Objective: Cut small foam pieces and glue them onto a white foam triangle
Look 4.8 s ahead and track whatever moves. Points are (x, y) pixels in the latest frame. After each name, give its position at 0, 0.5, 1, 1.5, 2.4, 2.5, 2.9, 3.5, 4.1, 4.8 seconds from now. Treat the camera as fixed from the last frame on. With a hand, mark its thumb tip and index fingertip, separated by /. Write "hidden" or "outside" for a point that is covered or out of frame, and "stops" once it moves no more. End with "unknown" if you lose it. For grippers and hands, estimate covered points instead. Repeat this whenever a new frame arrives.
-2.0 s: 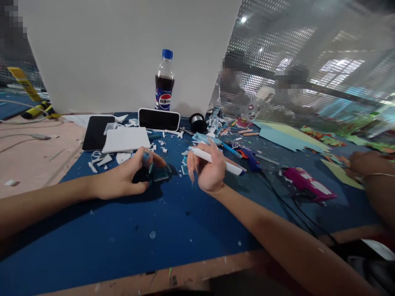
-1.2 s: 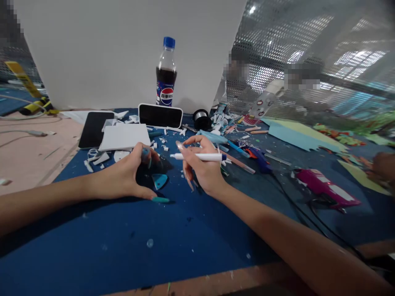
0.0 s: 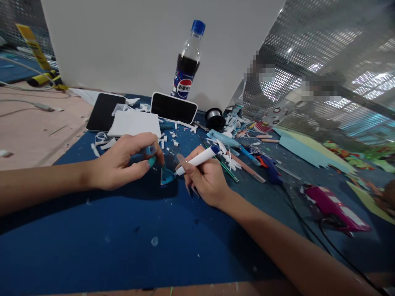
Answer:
white marker with blue end: (197, 160) (197, 160) (194, 158) (190, 157) (189, 158) (197, 156) (193, 157) (184, 157) (213, 158) (195, 177)
left hand: (149, 162)/(157, 163) (153, 163)/(157, 165) (164, 192)/(172, 157) (165, 182)/(166, 169) (165, 181)/(169, 171) (165, 180)/(166, 171) (163, 181)/(166, 170) (164, 182)/(169, 171) (165, 184)/(168, 173) (164, 180)/(169, 170)
right hand: (182, 162)/(186, 174) (181, 162)/(184, 171) (180, 158)/(186, 176) (175, 160)/(184, 173) (175, 162)/(182, 173) (184, 155)/(187, 166) (181, 158)/(187, 171) (171, 161)/(179, 171) (194, 154)/(198, 159) (175, 178)/(176, 177)

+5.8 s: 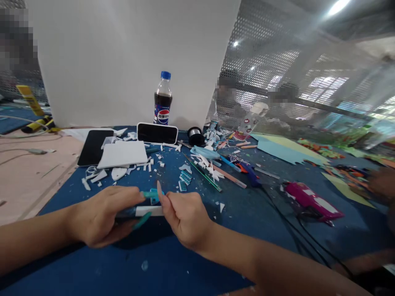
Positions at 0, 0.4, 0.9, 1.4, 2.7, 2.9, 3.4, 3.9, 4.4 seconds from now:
white marker with blue end: (150, 211) (150, 215) (149, 219) (146, 159) (153, 170) stops
left hand: (131, 212)/(149, 192) (134, 217)/(155, 197) (135, 217)/(160, 200) (138, 168)/(141, 150) (187, 151)/(189, 147) stops
right hand: (161, 198)/(165, 215) (161, 203)/(162, 219) (161, 210)/(159, 218) (200, 164)/(204, 158) (207, 165)/(218, 172) (205, 165)/(216, 173) (204, 164)/(212, 171) stops

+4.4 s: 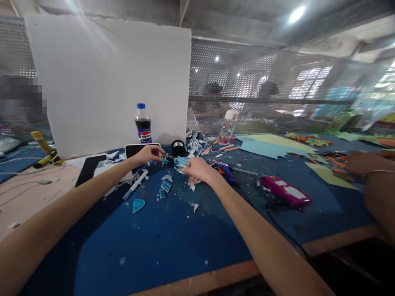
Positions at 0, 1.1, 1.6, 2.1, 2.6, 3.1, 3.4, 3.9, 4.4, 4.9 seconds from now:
blue and white foam triangle: (138, 205) (138, 205) (138, 205) (138, 205) (136, 204) (132, 198) (132, 197) (131, 200) stops
thin metal needle: hidden (155, 162) (147, 173) (138, 184) (137, 193) (134, 196) (134, 198) (134, 199) hidden hidden
right hand: (182, 170)/(187, 174) (155, 163)/(155, 176) (158, 165)/(159, 179) (144, 185)/(149, 199) (143, 192)/(150, 205) (142, 196)/(151, 207) (142, 197)/(151, 208) (143, 199)/(148, 207) (137, 200)/(141, 209) (135, 201)/(140, 211)

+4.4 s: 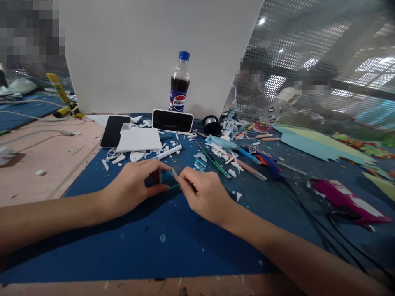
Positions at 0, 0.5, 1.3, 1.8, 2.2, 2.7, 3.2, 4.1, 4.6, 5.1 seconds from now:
blue and white foam triangle: (167, 177) (166, 177) (166, 178) (165, 176) (165, 176) (163, 172) (158, 159) (165, 169) (163, 169) (167, 165)
thin metal needle: hidden hidden hidden (172, 178) (173, 176) (176, 174) hidden hidden (173, 167) (176, 180)
left hand: (169, 182)/(170, 172) (166, 182)/(169, 173) (166, 183)/(169, 176) (167, 181)/(167, 174) (166, 181)/(166, 174) (168, 177)/(166, 169) (159, 149)/(161, 169) (171, 159)/(164, 178) (167, 157)/(164, 185) (168, 167)/(168, 164)
right hand: (180, 178)/(184, 190) (178, 179)/(183, 193) (178, 179)/(182, 194) (178, 180)/(184, 193) (180, 180)/(187, 195) (187, 178)/(193, 194) (173, 176)/(185, 179) (173, 174)/(170, 169) (181, 169)/(177, 164) (185, 163)/(173, 162)

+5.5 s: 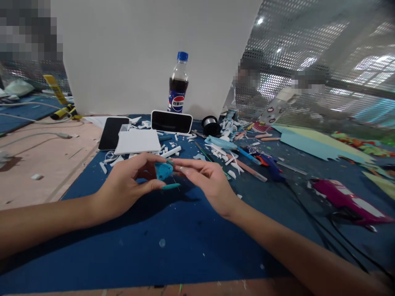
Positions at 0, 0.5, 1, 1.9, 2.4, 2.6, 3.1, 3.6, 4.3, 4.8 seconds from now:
blue and white foam triangle: (164, 170) (165, 173) (169, 177) (158, 166) (158, 167) (159, 167) (159, 167) (159, 168) (159, 168) (159, 171)
left hand: (166, 179)/(165, 163) (164, 180)/(167, 165) (167, 183)/(174, 165) (151, 163)/(159, 169) (152, 161)/(160, 171) (153, 162)/(160, 172) (153, 161)/(160, 173) (154, 162)/(160, 174) (154, 162)/(161, 174) (153, 165)/(156, 182)
right hand: (181, 168)/(169, 161) (182, 171)/(171, 164) (194, 156)/(187, 152) (179, 188)/(177, 191) (182, 189)/(176, 171) (174, 187)/(173, 175) (175, 183)/(166, 173) (173, 182)/(168, 174) (181, 174)/(178, 158) (192, 157)/(195, 142)

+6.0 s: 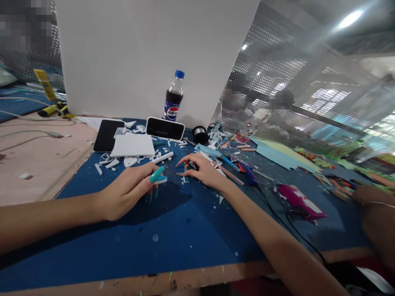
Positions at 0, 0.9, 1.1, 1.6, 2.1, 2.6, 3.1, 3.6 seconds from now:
thin green stick tool: (204, 169) (204, 169) (204, 169) (204, 169) (204, 169) (204, 161) (212, 158) (204, 159)
left hand: (155, 175)/(159, 185) (159, 179)/(156, 190) (160, 180)/(156, 192) (161, 181)/(159, 188) (163, 183)/(161, 177) (164, 183)/(161, 177) (163, 185)/(161, 177) (163, 189)/(162, 179)
right hand: (182, 172)/(179, 166) (190, 146)/(192, 146) (189, 141)/(191, 141) (196, 137)/(197, 143) (198, 163)/(199, 158) (203, 166)/(198, 162) (206, 161)/(204, 159) (203, 164)/(202, 157)

